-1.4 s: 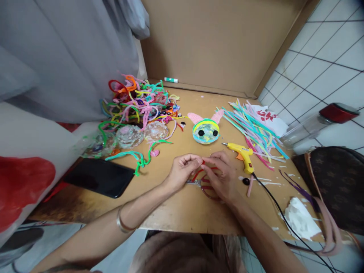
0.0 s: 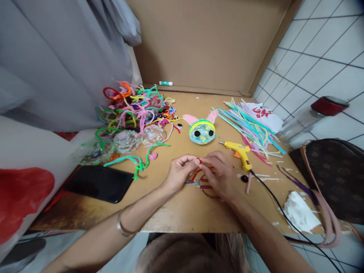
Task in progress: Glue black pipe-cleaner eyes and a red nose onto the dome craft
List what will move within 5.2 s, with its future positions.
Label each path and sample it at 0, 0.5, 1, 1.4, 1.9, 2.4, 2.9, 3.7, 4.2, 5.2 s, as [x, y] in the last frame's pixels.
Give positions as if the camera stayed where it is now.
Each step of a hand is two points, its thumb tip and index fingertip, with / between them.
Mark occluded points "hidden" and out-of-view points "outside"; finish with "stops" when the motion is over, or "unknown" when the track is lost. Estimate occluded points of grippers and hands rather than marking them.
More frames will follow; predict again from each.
yellow hot glue gun: [238, 149] [238, 149] [238, 149] [238, 149] [238, 149] [238, 149] [238, 149] [238, 149] [238, 148] [245, 137]
left hand: [199, 161]/[198, 166] [199, 160]/[198, 166] [199, 161]/[197, 165] [199, 159]/[199, 163] [201, 162]/[201, 158] [200, 160]/[200, 162] [200, 160]/[200, 164] [198, 159]/[195, 164] stops
right hand: [201, 164]/[199, 163] [202, 163]/[199, 160] [202, 163]/[199, 162] [202, 163]/[200, 160] [203, 162]/[203, 163] [203, 163]/[201, 158] [202, 164]/[199, 162] [204, 161]/[205, 166] [232, 150]/[246, 153] [235, 142]/[246, 143]

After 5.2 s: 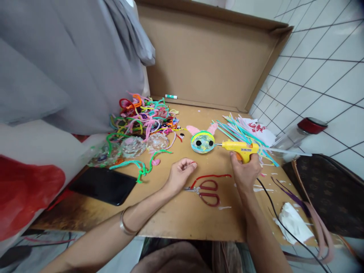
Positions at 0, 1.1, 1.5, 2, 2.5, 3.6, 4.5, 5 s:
yellow hot glue gun: [242, 148] [235, 137] [233, 149] [226, 153] [223, 155] [221, 156] [218, 157] [217, 157]
left hand: [197, 164]/[194, 169] [199, 165]/[196, 170] [198, 162]/[197, 164] [199, 162]/[198, 161] [195, 163]/[199, 161] [193, 165]/[194, 154] stops
right hand: [233, 152]/[243, 154] [234, 145]/[241, 143] [231, 155]/[237, 154] [224, 160]/[230, 160] [223, 161]/[227, 158] [222, 162]/[227, 160] [222, 163]/[225, 162] [221, 163]/[224, 160]

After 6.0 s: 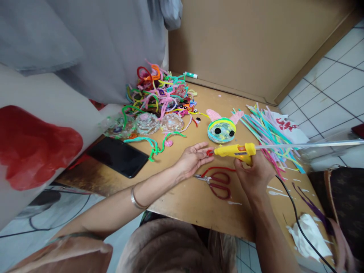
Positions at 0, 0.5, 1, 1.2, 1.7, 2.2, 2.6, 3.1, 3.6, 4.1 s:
yellow hot glue gun: [238, 151] [238, 150] [239, 149] [239, 149] [239, 149] [241, 149] [240, 148] [242, 148] [247, 147] [253, 147]
left hand: [207, 155]/[208, 145] [209, 156]/[211, 147] [209, 156]/[211, 148] [210, 157]/[212, 147] [211, 156]/[214, 150] [212, 156]/[214, 148] [213, 157]/[214, 148] [213, 157]/[213, 148] [215, 154]/[212, 144] [215, 154]/[212, 145]
right hand: [240, 158]/[244, 157] [239, 157]/[243, 157] [239, 157]/[244, 158] [239, 157]/[245, 159] [239, 157]/[244, 159] [239, 157]/[246, 160] [239, 157]/[247, 161] [239, 157]/[247, 161] [240, 154]/[249, 160] [244, 154]/[254, 159]

